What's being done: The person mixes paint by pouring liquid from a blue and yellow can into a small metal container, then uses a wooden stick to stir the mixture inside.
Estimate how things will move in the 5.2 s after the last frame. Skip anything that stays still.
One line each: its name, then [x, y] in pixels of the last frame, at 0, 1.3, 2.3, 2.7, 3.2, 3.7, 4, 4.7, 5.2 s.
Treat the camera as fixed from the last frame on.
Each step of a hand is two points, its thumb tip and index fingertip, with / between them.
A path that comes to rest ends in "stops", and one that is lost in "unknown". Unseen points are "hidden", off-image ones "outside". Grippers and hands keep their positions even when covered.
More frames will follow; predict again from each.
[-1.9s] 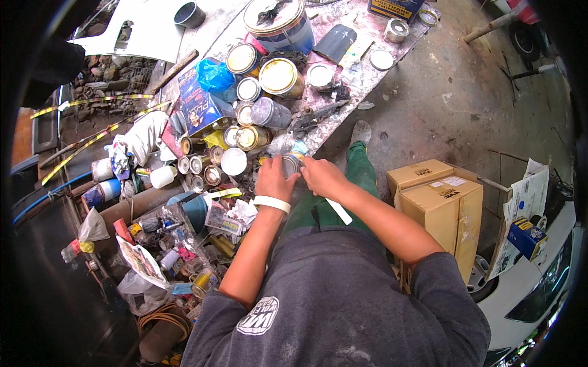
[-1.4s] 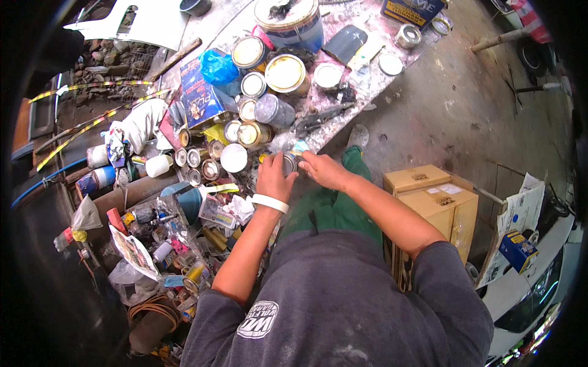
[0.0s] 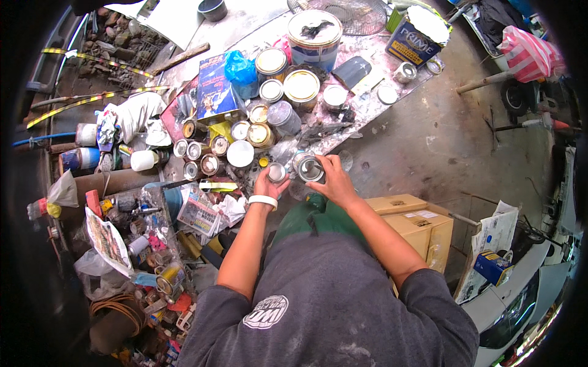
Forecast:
small yellow-labelled paint can: [310, 169] [398, 56] [388, 58] stops
flat metal mixing stick: hidden hidden [451, 128] [458, 146] [457, 149] [451, 149] [447, 152] [442, 157] [443, 157]
spray gun with metal cup: [240, 155] [225, 176] [380, 41] [377, 42] [380, 40] [398, 33] [402, 35] stops
left hand: [267, 165]/[276, 164] [231, 201]/[222, 195] [358, 63]/[337, 49] [361, 54]/[335, 38] [364, 50]/[340, 31] [376, 47]/[370, 18] [376, 49]/[382, 21] stops
right hand: [310, 185]/[318, 156] [391, 60]/[407, 53] [443, 130]/[454, 125] [453, 144]/[461, 143] [454, 146]/[462, 146] [451, 147]/[451, 148] [446, 152]/[444, 153] [441, 155]/[438, 157] [443, 155]/[439, 156]

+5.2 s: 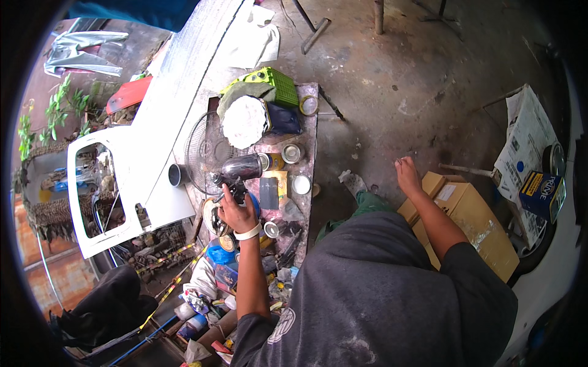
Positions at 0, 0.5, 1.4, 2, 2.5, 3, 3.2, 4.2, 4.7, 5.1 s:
flat metal mixing stick: [400, 161] [402, 162] [407, 161] [401, 158] [291, 110] [276, 113] stops
spray gun with metal cup: [238, 170] [236, 170] [235, 172] [247, 174] [257, 178] [271, 210] [282, 248] [309, 322] [296, 298] [302, 266]
left hand: [247, 195]/[222, 185] [245, 196]/[221, 186] [245, 198]/[220, 189] [255, 190]/[229, 194] [261, 199]/[254, 198] [280, 239]/[261, 224] [291, 270]/[273, 257] [319, 334]/[311, 327] [302, 314]/[291, 301] [303, 283]/[295, 268]
right hand: [397, 162]/[397, 161] [398, 164]/[398, 163] [399, 166]/[401, 164] [417, 147]/[413, 146] [336, 99]/[333, 96] [288, 93]/[289, 90] [305, 114]/[310, 109] [297, 266]/[300, 262] [323, 252]/[324, 245] [378, 192]/[382, 190]

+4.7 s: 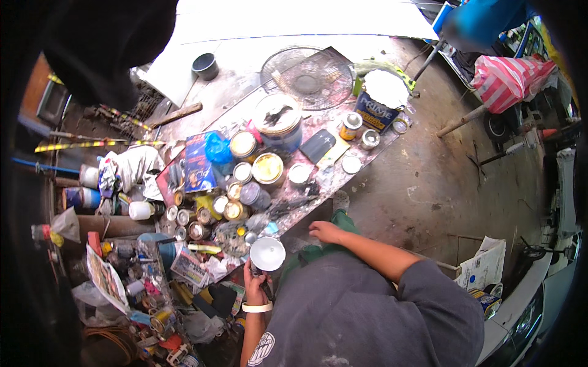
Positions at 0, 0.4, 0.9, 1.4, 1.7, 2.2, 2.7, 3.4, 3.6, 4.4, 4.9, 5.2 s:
spray gun with metal cup: [266, 256] [309, 227] [331, 214] [286, 275] [263, 291] [263, 275] [375, 211] [495, 220] [506, 237] [508, 282] stops
blue and yellow rectangular Prime can: [487, 298] [487, 298] [487, 298] [487, 298] [487, 298] [487, 298] [487, 298] [478, 305] [477, 307] [490, 301] stops
left hand: [262, 277]/[252, 256] [305, 243]/[293, 224] [326, 229]/[311, 210] [291, 297]/[274, 286] [276, 312]/[262, 308] [264, 299]/[248, 286] [356, 218]/[359, 192] [493, 207]/[491, 201] [507, 221]/[505, 216] [510, 277]/[514, 272] stops
right hand: [310, 233]/[310, 228] [377, 223]/[378, 224] [368, 198]/[367, 198] [275, 248]/[266, 242] [254, 246]/[244, 244] [284, 253]/[266, 246] [419, 224]/[431, 215] [478, 306]/[483, 320] [476, 307]/[481, 322] [484, 304]/[492, 305] stops

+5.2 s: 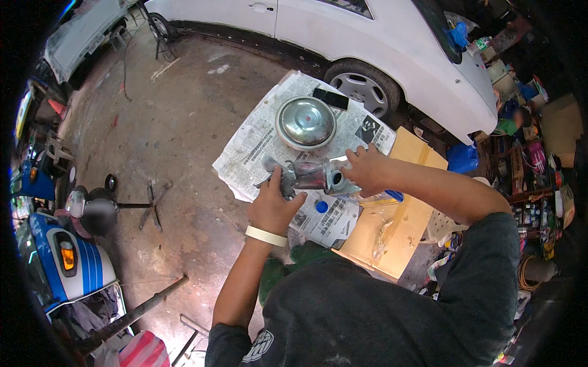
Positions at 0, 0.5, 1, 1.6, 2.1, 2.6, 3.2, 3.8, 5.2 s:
spray gun with metal cup: [305, 176] [300, 184] [245, 248] [266, 333] [287, 361] outside outside outside outside
blue and yellow rectangular Prime can: [353, 179] [351, 170] [345, 177] [344, 250] [344, 250] hidden hidden hidden hidden
left hand: [303, 196]/[276, 169] [285, 213]/[271, 192] [253, 277]/[234, 261] [285, 348]/[264, 345] [312, 366]/[292, 366] [347, 364]/outside outside outside outside
right hand: [365, 193]/[345, 167] [370, 188]/[356, 156] [366, 185]/[363, 150] [322, 239]/[307, 222] [291, 315]/[273, 311] [271, 295]/[263, 293] [289, 326]/[282, 324] [325, 293]/[317, 288] [301, 325]/[294, 322]

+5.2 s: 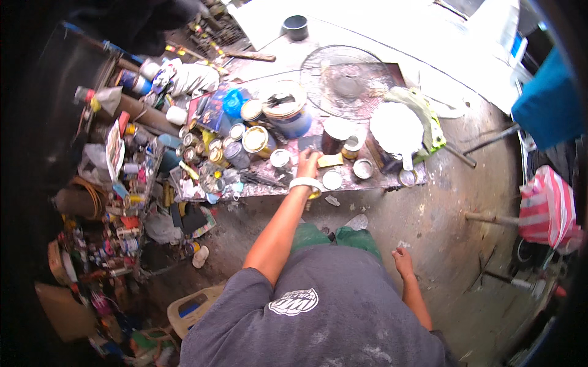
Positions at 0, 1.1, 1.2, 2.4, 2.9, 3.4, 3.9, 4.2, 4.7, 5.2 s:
spray gun with metal cup: [332, 139] [172, 224] [172, 224] [235, 204] [249, 200] [253, 193] [214, 191] [209, 175] stops
left hand: [319, 154]/[311, 149] [202, 247]/[198, 238] [202, 246]/[198, 237] [233, 233]/[230, 217] [248, 232]/[244, 216] [259, 232]/[254, 217] [235, 216]/[230, 207] [240, 190]/[237, 189] [246, 185]/[244, 189] [245, 212]/[248, 211]
right hand: [393, 252]/[397, 247] [224, 192]/[218, 187] [223, 192]/[217, 187] [345, 148]/[356, 140] [327, 131]/[336, 133] [329, 130]/[340, 133] [317, 138]/[322, 134] [327, 200]/[330, 195] [317, 247]/[322, 249] [306, 256]/[310, 256]

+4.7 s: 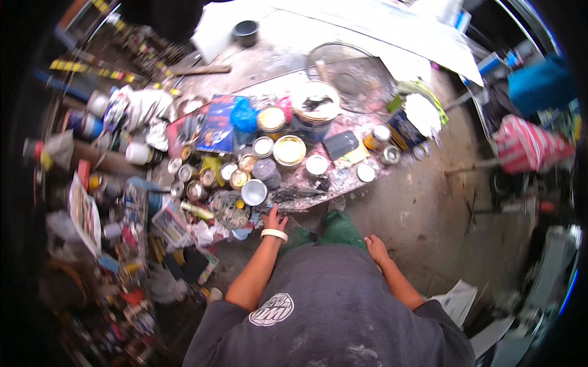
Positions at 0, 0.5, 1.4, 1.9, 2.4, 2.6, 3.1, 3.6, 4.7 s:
small silver tin with whitish top: [316, 166] [316, 166] [316, 166] [316, 166] [316, 166] [316, 166] [302, 172] [320, 171] [373, 162]
left hand: [276, 203]/[265, 209] [286, 232]/[282, 231] [318, 263]/[310, 263] [322, 279]/[316, 278] [321, 270]/[317, 266] [329, 233]/[316, 226] [303, 171]/[296, 172] [314, 174]/[300, 174] [371, 163]/[352, 151]
right hand: [366, 238]/[368, 238] [362, 249]/[361, 249] [369, 166]/[375, 148] [361, 105]/[365, 91] [356, 122]/[358, 116] [361, 123]/[363, 111] [358, 180]/[360, 165] [326, 176]/[327, 162] [380, 169]/[396, 156]

